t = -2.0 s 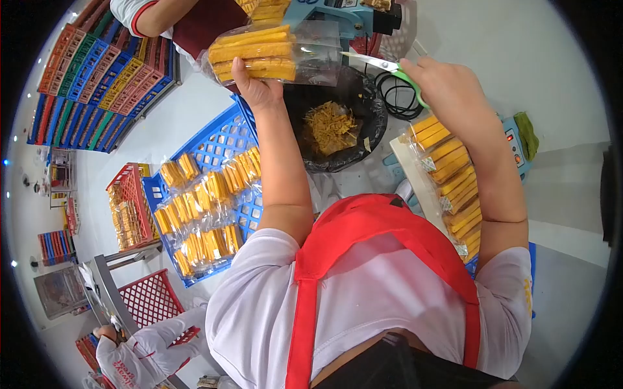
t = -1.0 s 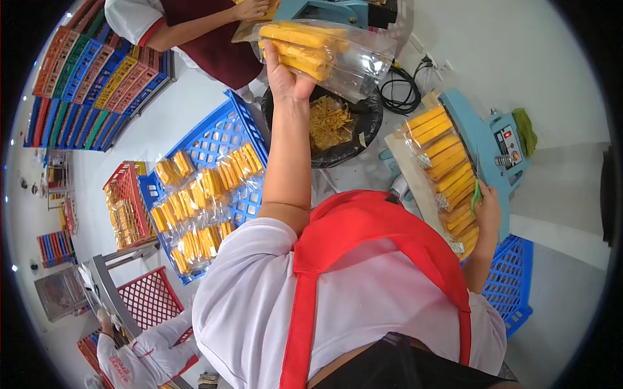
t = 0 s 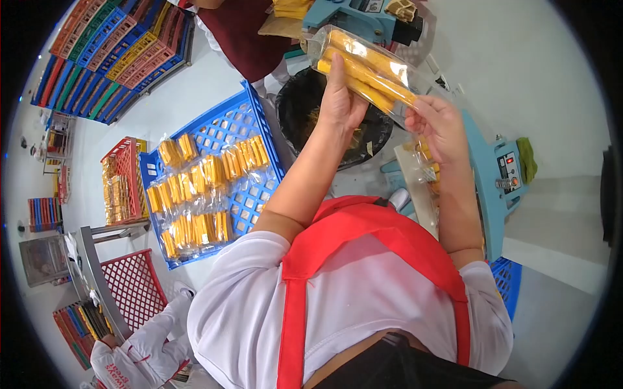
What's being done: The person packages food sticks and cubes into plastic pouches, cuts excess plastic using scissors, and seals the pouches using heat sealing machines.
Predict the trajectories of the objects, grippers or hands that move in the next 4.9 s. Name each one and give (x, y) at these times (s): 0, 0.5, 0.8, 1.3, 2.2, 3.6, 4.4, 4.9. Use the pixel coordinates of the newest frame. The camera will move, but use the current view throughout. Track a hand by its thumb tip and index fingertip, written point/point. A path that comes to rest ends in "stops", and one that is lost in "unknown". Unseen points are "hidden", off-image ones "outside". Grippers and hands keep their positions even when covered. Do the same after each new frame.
clear pouch of yellow sticks: (368, 72) (352, 74) (377, 83) (372, 87) (327, 40) (356, 97) (350, 154) (277, 186)
left hand: (335, 56)/(356, 48) (321, 58)/(341, 51) (316, 72)/(342, 82) (376, 104)/(350, 44) (363, 54)/(288, 7) (338, 72)/(374, 69) (318, 153)/(342, 141) (252, 220)/(260, 222)
right hand: (414, 102)/(409, 96) (402, 91)/(393, 91) (388, 53)/(389, 53) (367, 52)/(364, 49) (410, 54)/(386, 35) (353, 52)/(343, 63) (350, 88)/(338, 85) (270, 179)/(267, 178)

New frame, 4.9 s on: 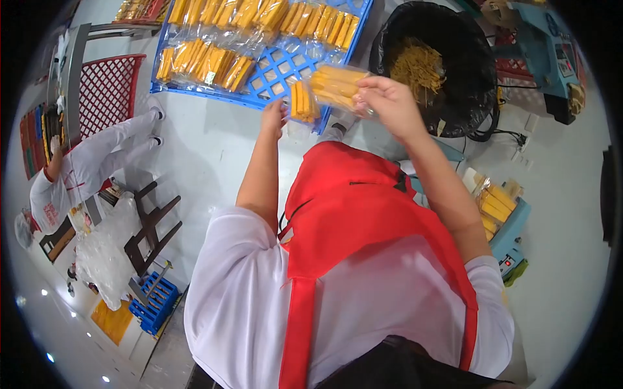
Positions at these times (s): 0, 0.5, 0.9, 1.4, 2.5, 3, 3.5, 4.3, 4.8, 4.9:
clear pouch of yellow sticks: (341, 88) (319, 77) (311, 105) (311, 105) (311, 105) (311, 105) hidden hidden hidden hidden
clear pouch of yellow sticks: (321, 24) (321, 24) (321, 24) (321, 24) (446, 22) (563, 205) (586, 181) (543, 238) (572, 193) (571, 184)
left hand: (281, 96)/(286, 101) (279, 119)/(280, 124) (267, 120)/(265, 124) (292, 74)/(282, 68) outside unknown
right hand: (361, 94)/(355, 85) (314, 88)/(313, 83) (276, 124)/(281, 109) (314, 123)/(309, 124) (471, 121)/(450, 108) (545, 245)/(548, 210) (566, 249)/(578, 214) (552, 292)/(567, 275) (555, 260)/(571, 237) (553, 268)/(568, 246)

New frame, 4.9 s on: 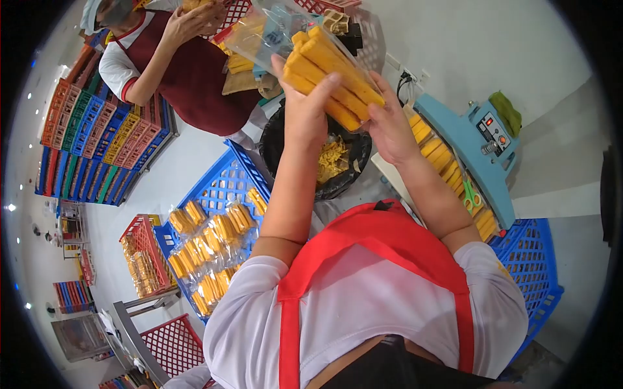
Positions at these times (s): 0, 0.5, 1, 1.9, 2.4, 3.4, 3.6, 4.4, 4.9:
clear pouch of yellow sticks: (329, 78) (328, 81) (332, 84) (348, 110) (327, 101) (372, 109) (373, 108) (372, 115) (347, 88)
left hand: (334, 78)/(281, 58) (313, 98)/(303, 49) (319, 92)/(306, 52) (360, 135)/(310, 71) (313, 100)/(303, 70) (339, 100)/(371, 96) (339, 100)/(369, 95) (352, 101)/(380, 102) (350, 97)/(330, 55)
right hand: (376, 98)/(372, 73) (393, 86)/(350, 90) (385, 87)/(346, 87) (389, 93)/(347, 92) (357, 113)/(346, 81) (368, 91)/(351, 96) (369, 93)/(351, 96) (383, 92)/(362, 90) (369, 97)/(370, 55)

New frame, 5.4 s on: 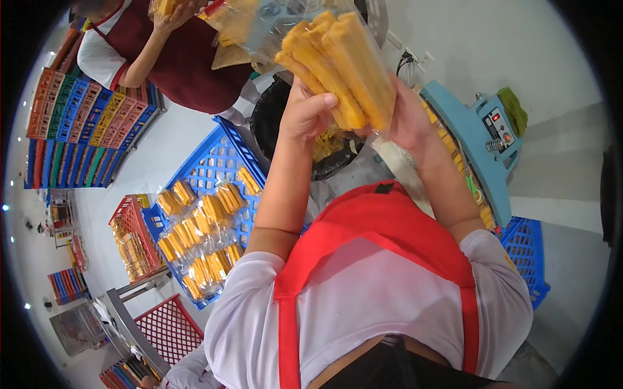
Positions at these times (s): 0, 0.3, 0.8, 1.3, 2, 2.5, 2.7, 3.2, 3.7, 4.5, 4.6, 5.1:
clear pouch of yellow sticks: (339, 70) (345, 64) (333, 65) (341, 80) (333, 111) (291, 158) (257, 184) (271, 235) (275, 215) stops
clear pouch of yellow sticks: (248, 181) (248, 181) (248, 181) (248, 181) (248, 181) (248, 181) (248, 181) (248, 181) (248, 181) (235, 182) (224, 168) (293, 110)
left hand: (336, 98)/(327, 47) (303, 64)/(317, 36) (266, 65)/(306, 30) (305, 76)/(331, 54) (314, 102)/(340, 92) (273, 173)/(293, 162) (252, 206)/(273, 181) (269, 236)/(273, 234) (276, 224)/(273, 229) (220, 173)/(227, 175) (199, 172)/(206, 171) (206, 89)/(221, 88)
right hand: (393, 71)/(361, 70) (399, 69)/(380, 59) (388, 89)/(353, 90) (421, 74)/(406, 38) (333, 74)/(316, 82) (316, 116)/(312, 124) (271, 182)/(270, 188) (286, 244)/(289, 246) (301, 230)/(304, 232) (312, 192)/(313, 193) (307, 177)/(306, 178) (322, 59)/(292, 77)

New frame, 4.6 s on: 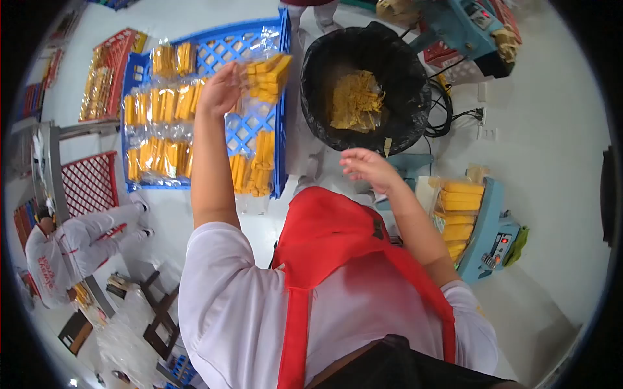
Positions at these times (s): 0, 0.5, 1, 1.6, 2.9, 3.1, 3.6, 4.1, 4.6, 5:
clear pouch of yellow sticks: (265, 78) (420, 110) (526, 107) (523, 137) (531, 121) (535, 130) (482, 226) (503, 138) (528, 152) (499, 162)
left hand: (231, 61)/(241, 66) (452, 24)/(484, 70) (545, 190)/(554, 97) (516, 182)/(563, 110) (538, 200)/(549, 133) (534, 202)/(554, 139) (472, 257)/(551, 199) (516, 209)/(549, 106) (536, 194)/(544, 103) (516, 192)/(522, 170)
right hand: (347, 160)/(342, 156) (501, 118)/(463, 94) (540, 182)/(534, 142) (525, 164)/(509, 126) (539, 196)/(526, 156) (548, 209)/(542, 169) (541, 210)/(533, 195) (523, 200)/(516, 167) (539, 214)/(551, 174) (554, 200)/(553, 157)

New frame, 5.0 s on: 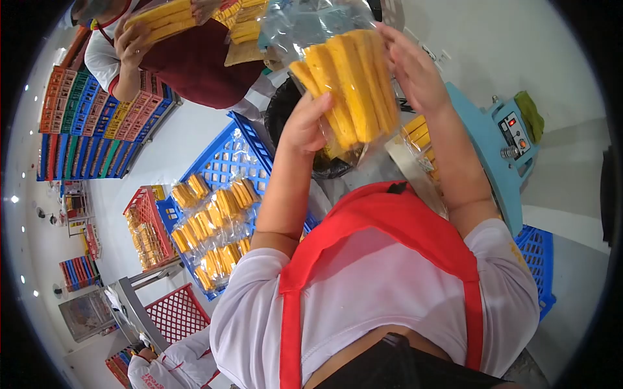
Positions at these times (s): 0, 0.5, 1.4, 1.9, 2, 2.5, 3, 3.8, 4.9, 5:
clear pouch of yellow sticks: (347, 86) (342, 95) (352, 78) (356, 105) (344, 129) (320, 110) (310, 105) (292, 94) (234, 224) (235, 225)
left hand: (324, 94)/(347, 71) (307, 99)/(361, 87) (308, 96)/(246, 61) (330, 124)/(369, 122) (318, 120)/(360, 113) (322, 113)/(324, 98) (326, 129)/(303, 91) (271, 115)/(265, 83) (214, 229)/(213, 219) (228, 230)/(227, 224)
right hand: (393, 45)/(373, 27) (367, 63)/(333, 75) (383, 75)/(342, 75) (400, 60)/(357, 58) (377, 96)/(337, 72) (337, 101)/(332, 77) (337, 119)/(339, 64) (367, 96)/(345, 78) (287, 192)/(287, 191) (302, 195)/(302, 194)

